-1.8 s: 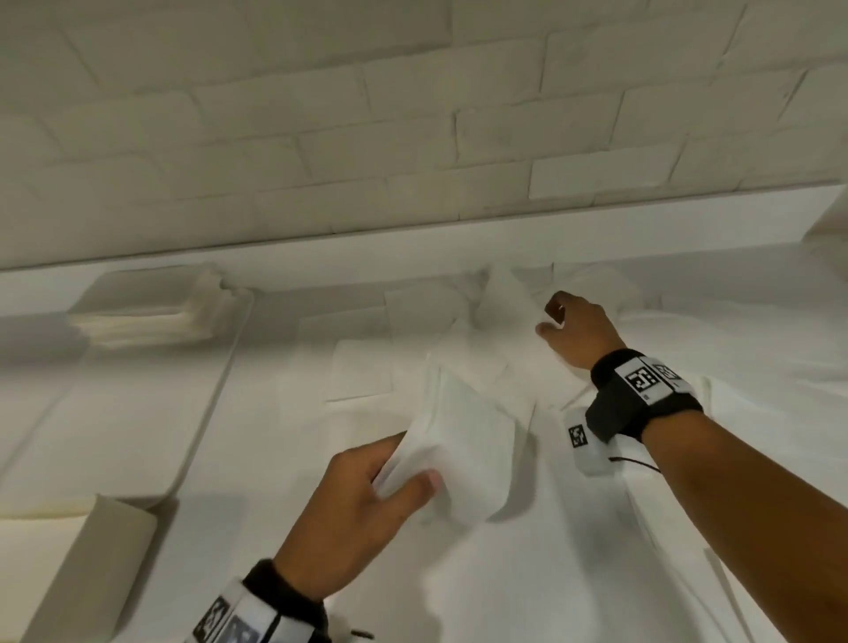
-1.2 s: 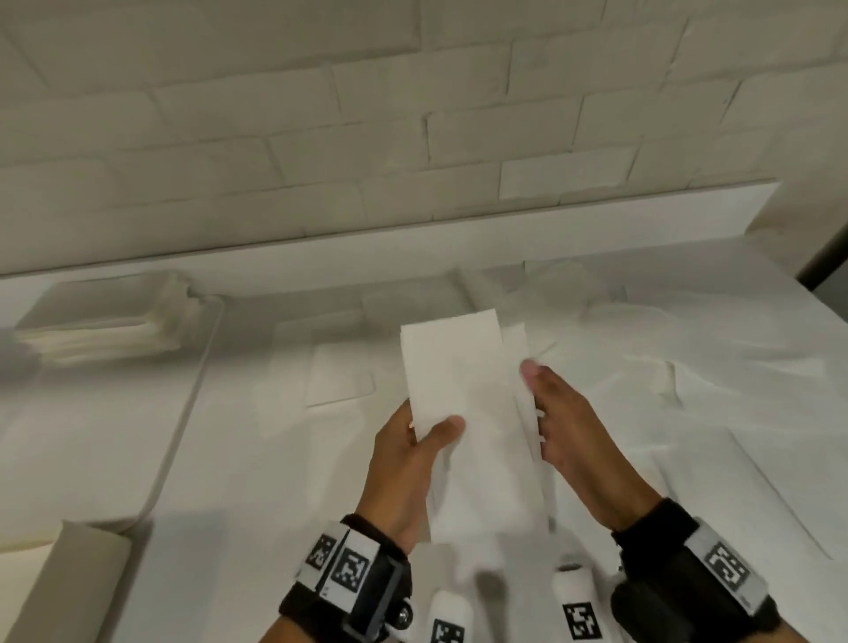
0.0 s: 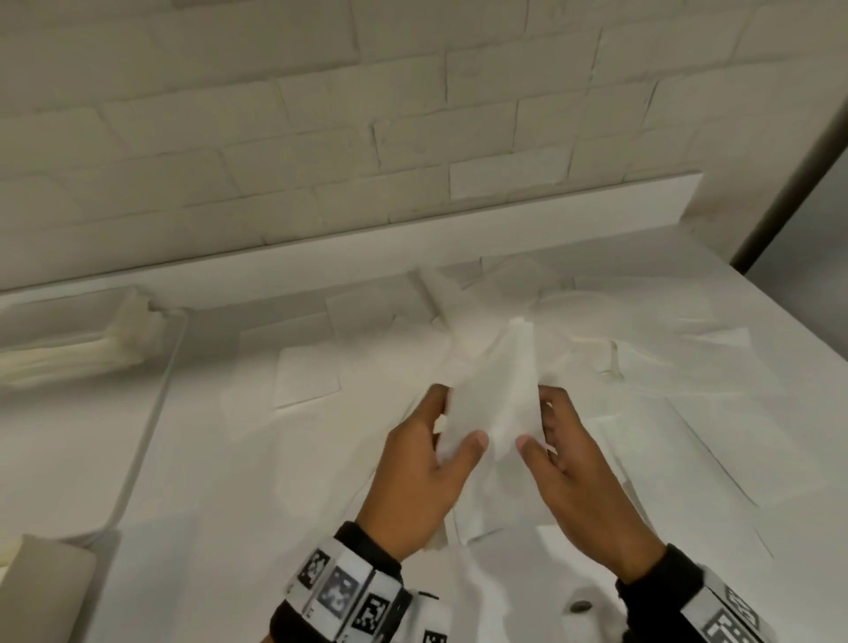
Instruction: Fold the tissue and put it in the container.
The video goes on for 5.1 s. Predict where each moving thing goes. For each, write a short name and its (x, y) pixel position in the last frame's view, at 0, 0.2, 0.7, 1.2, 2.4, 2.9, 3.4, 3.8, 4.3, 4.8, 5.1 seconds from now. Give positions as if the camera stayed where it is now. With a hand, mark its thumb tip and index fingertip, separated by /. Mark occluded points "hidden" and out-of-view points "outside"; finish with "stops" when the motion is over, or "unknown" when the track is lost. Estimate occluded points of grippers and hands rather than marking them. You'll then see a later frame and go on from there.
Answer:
bunch of white tissues: (493, 431) (412, 416) outside outside outside stops
bunch of white tissues: hidden hidden hidden hidden (325, 431) (362, 322) (376, 413) (405, 412) (414, 432) (421, 446) (432, 455)
left hand: (479, 429)/(477, 398) (406, 406)/(400, 370) outside outside (238, 451)/(240, 434) (382, 369)/(370, 335) (353, 381)/(351, 371) (361, 382)/(374, 373) (371, 422)/(385, 385) (391, 409)/(392, 400) (423, 437)/(431, 413)
right hand: (519, 434)/(510, 397) (466, 442)/(456, 414) outside outside (313, 426)/(320, 413) (360, 241)/(355, 232) (437, 297)/(429, 289) (430, 371)/(440, 347) (425, 382)/(427, 375) (432, 436)/(437, 432) (427, 423)/(431, 378)

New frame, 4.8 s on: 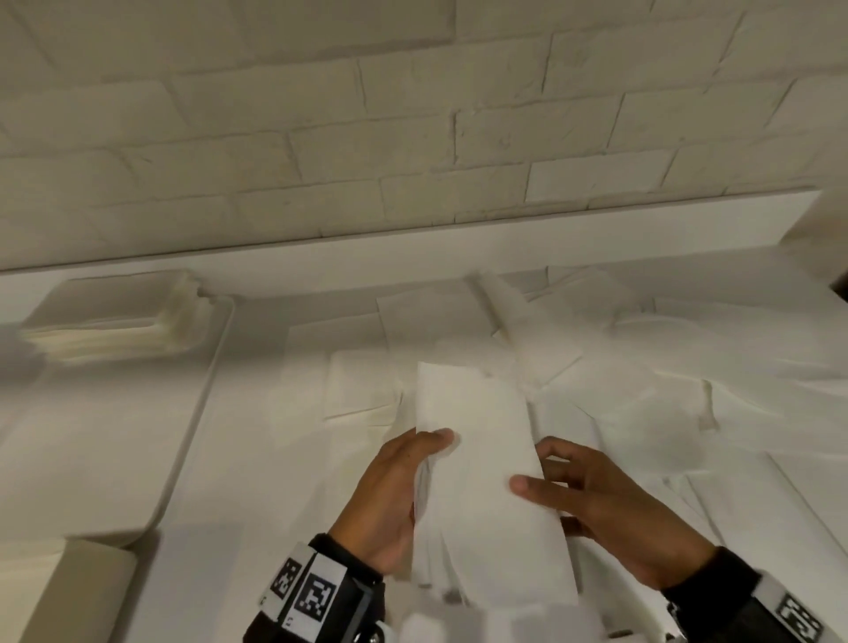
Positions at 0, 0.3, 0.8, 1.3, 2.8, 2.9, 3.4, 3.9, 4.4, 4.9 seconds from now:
bunch of white tissues: (488, 484) (504, 500) (531, 491) (528, 457) outside outside outside outside hidden hidden
bunch of white tissues: hidden hidden hidden hidden hidden hidden hidden (503, 454) (672, 377) (616, 395)
left hand: (464, 445)/(460, 431) (502, 484)/(508, 454) (513, 499)/(540, 461) (511, 491)/(527, 452) outside outside outside (366, 456)/(397, 425) (435, 434)/(438, 417) (447, 392)/(403, 354)
right hand: (512, 484)/(512, 475) (513, 474)/(519, 419) (544, 497)/(531, 451) (537, 483)/(527, 448) outside outside (312, 476)/(294, 431) (508, 452)/(503, 441) (716, 361)/(685, 348) (631, 397)/(604, 384)

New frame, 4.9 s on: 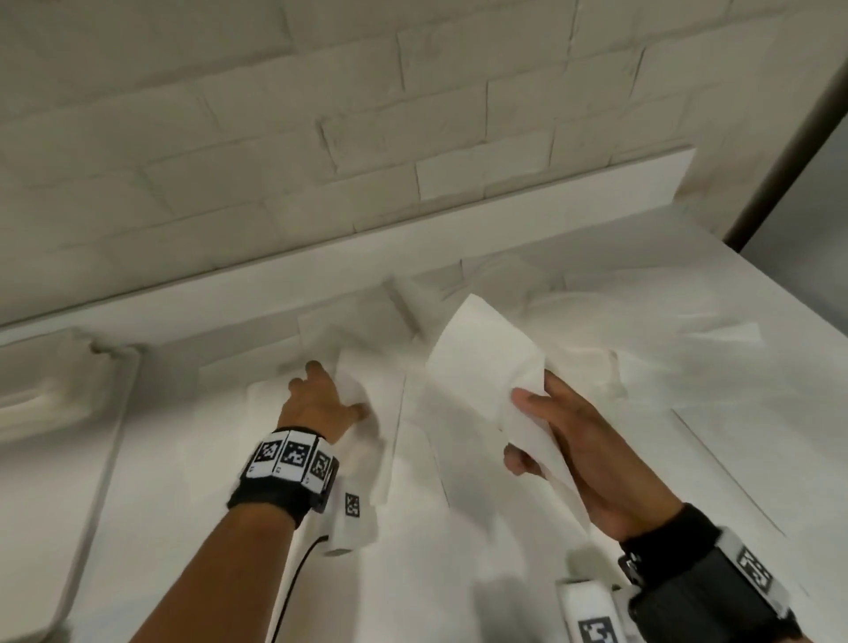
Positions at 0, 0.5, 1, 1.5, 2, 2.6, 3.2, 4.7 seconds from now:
bunch of white tissues: (504, 391) (441, 413) (444, 429) (598, 477) (676, 560) (703, 544) (765, 615) (358, 555)
left hand: (368, 408)/(320, 377) (400, 388)/(415, 378) (420, 398)/(423, 376) (552, 421)/(563, 404) (637, 521)/(621, 501) (630, 487)/(624, 436) (674, 547)/(610, 382) (390, 540)/(364, 485)
right hand: (516, 391)/(492, 382) (470, 414)/(464, 370) (487, 459)/(494, 392) (604, 418)/(589, 400) (692, 505)/(724, 490) (743, 425)/(744, 442) (808, 528)/(819, 462) (410, 522)/(404, 490)

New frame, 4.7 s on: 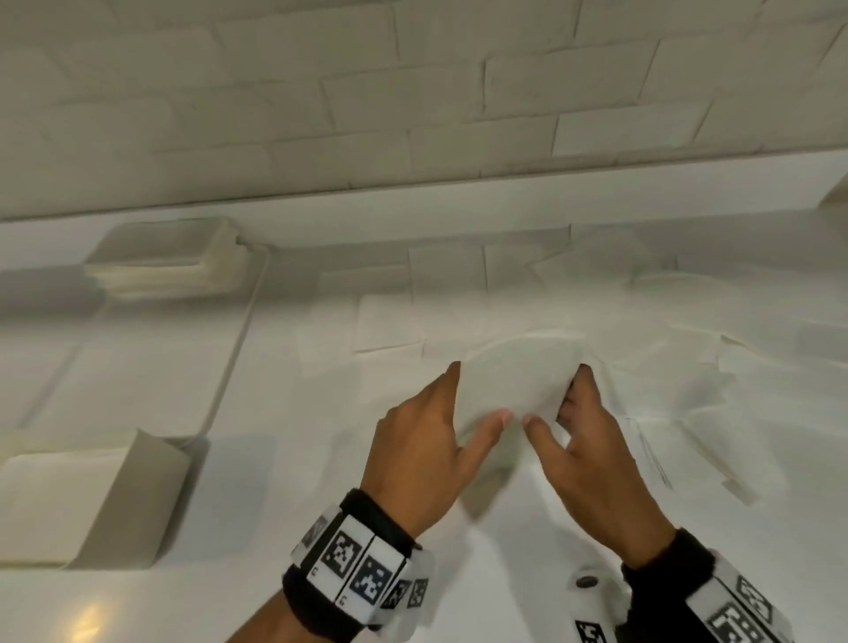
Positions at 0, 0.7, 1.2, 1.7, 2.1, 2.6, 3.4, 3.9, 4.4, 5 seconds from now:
bunch of white tissues: (517, 391) (439, 390) (365, 426) (501, 335) (479, 424) (110, 414) (81, 505) (43, 508) stops
bunch of white tissues: hidden hidden hidden hidden hidden hidden (435, 407) (435, 407) (482, 443) (481, 411)
left hand: (513, 412)/(484, 375) (424, 375)/(398, 334) (260, 344)/(337, 347) (444, 358)/(455, 317) (460, 428)/(466, 413) (16, 392)/(27, 359) outside (234, 430)/(250, 406) (428, 400)/(426, 385) (422, 401)/(422, 399)
right hand: (520, 413)/(529, 379) (468, 393)/(458, 362) (385, 428)/(372, 386) (492, 370)/(494, 328) (491, 434)/(482, 393) (164, 437)/(154, 387) (105, 483)/(101, 471) (458, 427)/(438, 394) (504, 377)/(502, 383) (562, 380)/(544, 370)

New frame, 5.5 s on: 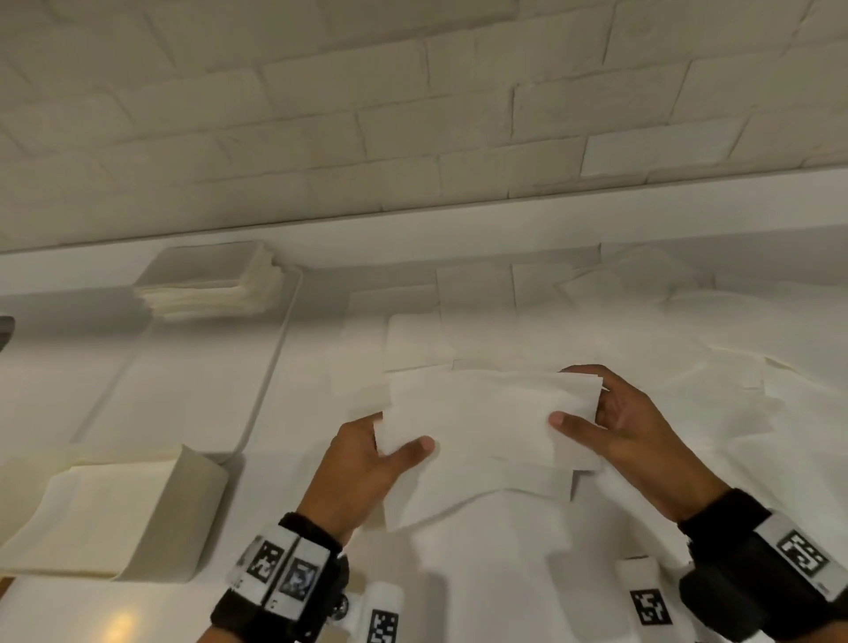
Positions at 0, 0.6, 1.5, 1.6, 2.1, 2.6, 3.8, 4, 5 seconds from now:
bunch of white tissues: (485, 437) (489, 422) (505, 424) (499, 374) (523, 347) (523, 360) (532, 362) (479, 404) (43, 522)
left hand: (428, 433)/(426, 418) (424, 440)/(418, 407) (474, 349)/(504, 323) (465, 308)/(440, 243) (482, 379)/(498, 353) (490, 394)/(497, 366) (496, 394)/(510, 357) (477, 438)/(478, 392) (31, 504)/(46, 433)
right hand: (554, 416)/(556, 379) (545, 408)/(547, 386) (474, 420)/(468, 359) (498, 372)/(494, 331) (520, 364)/(518, 327) (522, 403)/(534, 358) (545, 386)/(539, 335) (514, 429)/(501, 404) (149, 489)/(135, 454)

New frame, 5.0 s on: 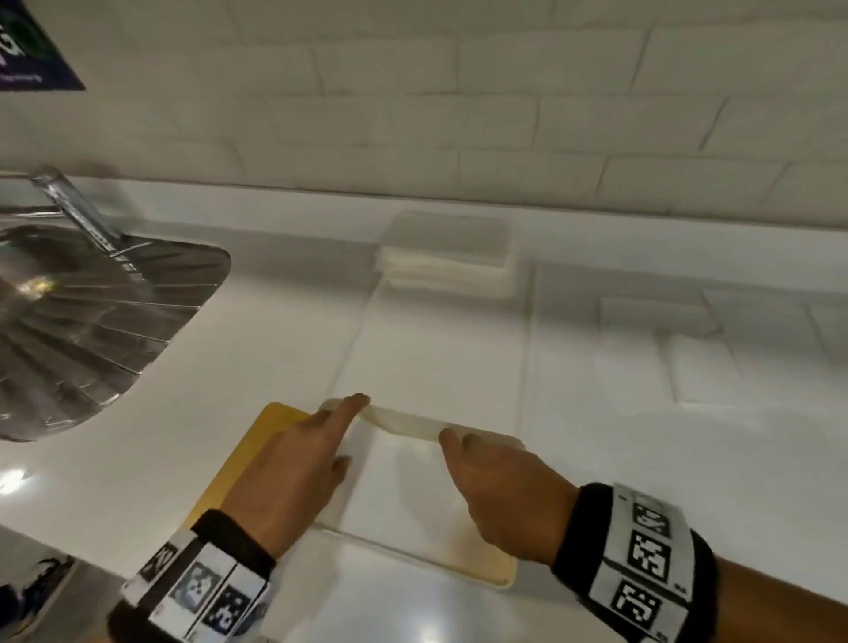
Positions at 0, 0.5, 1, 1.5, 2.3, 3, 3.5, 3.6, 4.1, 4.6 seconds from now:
bunch of white tissues: (411, 497) (545, 504) hidden hidden hidden hidden hidden hidden hidden hidden
right hand: (481, 481)/(448, 434) (724, 451)/(691, 414) outside outside outside outside outside outside outside outside

